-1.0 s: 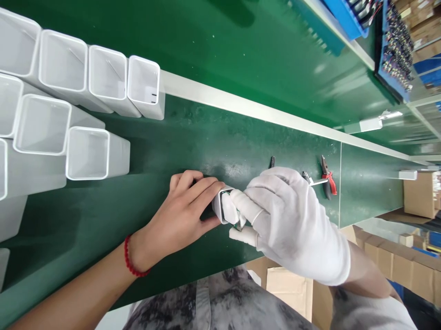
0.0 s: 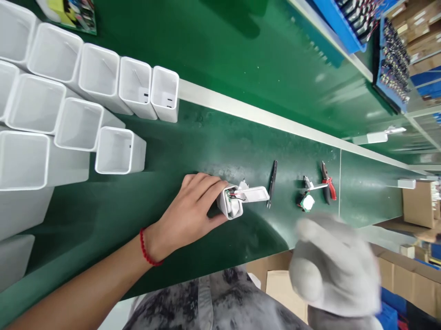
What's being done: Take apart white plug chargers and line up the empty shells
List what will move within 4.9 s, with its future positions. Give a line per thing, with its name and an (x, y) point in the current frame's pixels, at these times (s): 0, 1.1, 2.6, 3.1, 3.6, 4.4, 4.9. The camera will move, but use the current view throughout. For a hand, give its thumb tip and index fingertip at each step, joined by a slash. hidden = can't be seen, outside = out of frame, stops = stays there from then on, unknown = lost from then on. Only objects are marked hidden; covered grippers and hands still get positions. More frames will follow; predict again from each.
white charger with loose plug cap: (232, 202) (234, 203) (241, 199) (247, 205) (259, 209) (440, 108) (372, 94)
left hand: (228, 207)/(230, 187) (225, 210)/(225, 175) (230, 200)/(226, 180) (226, 204)/(225, 180) (232, 203)/(224, 179) (201, 184)/(208, 166) (189, 172)/(191, 157)

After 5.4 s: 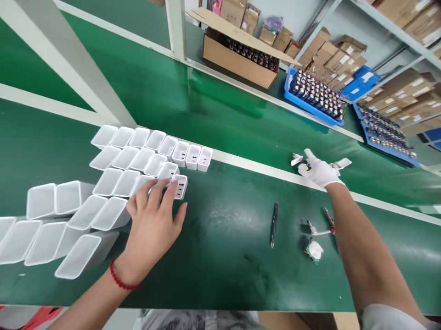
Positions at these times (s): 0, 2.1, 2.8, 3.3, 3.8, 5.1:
white charger shell: (179, 187) (232, 229) (221, 229) (225, 227) (229, 225) (235, 228)
circuit board with white plug cap: hidden hidden (238, 230) (248, 226) (257, 223) hidden
left hand: (185, 202)/(186, 184) (231, 231)/(239, 212) (229, 229)/(237, 218) unknown

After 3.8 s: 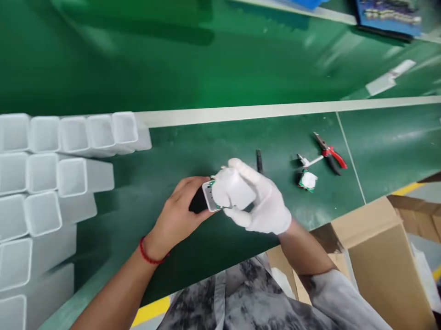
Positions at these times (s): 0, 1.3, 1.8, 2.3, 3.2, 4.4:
circuit board with white plug cap: (229, 189) hidden (215, 198) (211, 196) (194, 210) (196, 203)
left hand: (211, 203)/(206, 183) (211, 203)/(209, 181) (211, 204)/(210, 183) (212, 203)/(211, 186) (204, 212)/(204, 180) (205, 207)/(210, 181)

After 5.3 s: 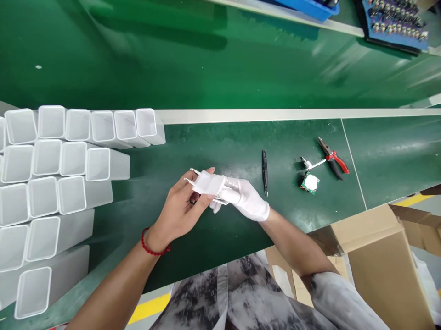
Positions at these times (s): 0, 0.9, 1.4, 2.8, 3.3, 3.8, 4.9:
white charger shell: (220, 193) (240, 188) (227, 181) (246, 77) (270, 86) stops
circuit board with white plug cap: (208, 183) (231, 159) (217, 152) (249, 42) (244, 86) stops
white charger shell: (107, 164) (107, 164) (107, 164) (133, 173) (169, 207) (185, 204) (201, 194)
circuit board with white plug cap: hidden hidden hidden hidden hidden (52, 8) (200, 189)
left hand: (213, 192)/(216, 173) (158, 189)/(162, 179) (147, 174)/(136, 157) (137, 184)/(143, 163) (166, 223)/(172, 192) (187, 214)/(180, 190) (206, 203)/(203, 177)
right hand: (218, 189)/(203, 186) (253, 173)/(227, 164) (244, 168)/(218, 162) (248, 81)/(256, 73) (141, 100)/(136, 70) (162, 74)/(170, 75) (207, 210)/(212, 156)

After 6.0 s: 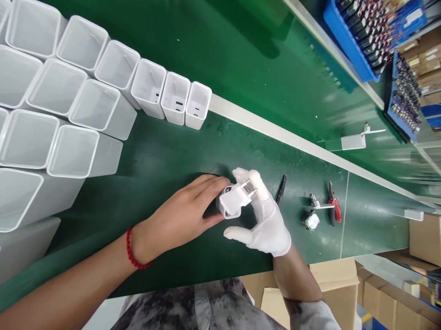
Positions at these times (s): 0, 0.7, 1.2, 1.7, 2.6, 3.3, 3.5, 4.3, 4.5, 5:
white charger shell: (227, 204) (241, 212) (254, 214) (255, 214) (277, 219) (308, 141) (311, 95) (379, 141) stops
circuit board with white plug cap: (238, 197) (252, 228) (257, 237) (264, 228) (347, 203) (394, 116) (386, 60) (405, 129) stops
left hand: (222, 211)/(234, 185) (228, 214)/(236, 181) (229, 221)/(243, 196) (229, 215)/(247, 197) (231, 212)/(238, 182) (227, 212)/(227, 199) (227, 208)/(227, 196) (224, 204)/(222, 192) (225, 205)/(222, 193) (218, 147)/(219, 116)
right hand: (228, 233)/(251, 170) (241, 223)/(236, 178) (243, 225)/(233, 188) (251, 220)/(228, 193) (274, 209)/(256, 178) (292, 139)/(295, 120) (305, 95)/(304, 81) (355, 183)/(349, 179) (319, 219)/(322, 216) (309, 217)/(313, 218)

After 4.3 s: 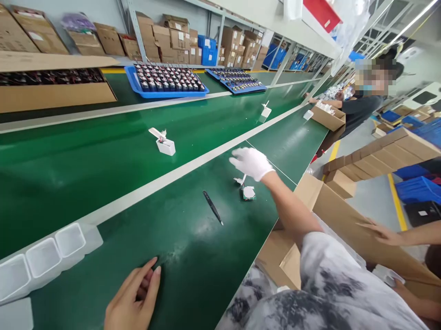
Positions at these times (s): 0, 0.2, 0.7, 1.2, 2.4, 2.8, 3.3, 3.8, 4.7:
white charger shell: (77, 240) (77, 240) (82, 237) (128, 247) (169, 254) (172, 261) stops
circuit board with white plug cap: (247, 190) (247, 190) (244, 189) (242, 190) (172, 242) (164, 253) (164, 252) (163, 252) (170, 254)
left hand: (159, 270)/(158, 261) (162, 270)/(160, 262) (111, 250)/(92, 235) (138, 250)/(134, 256) (173, 269)/(160, 237) (176, 265)/(167, 244) (176, 264)/(166, 243) (175, 263)/(166, 242) (172, 266)/(166, 243)
right hand: (228, 161)/(231, 157) (245, 192)/(252, 184) (243, 195)/(250, 191) (242, 192)/(231, 179) (180, 263)/(182, 193) (176, 281)/(174, 207) (176, 282)/(172, 211) (175, 275)/(173, 213) (177, 279)/(170, 215)

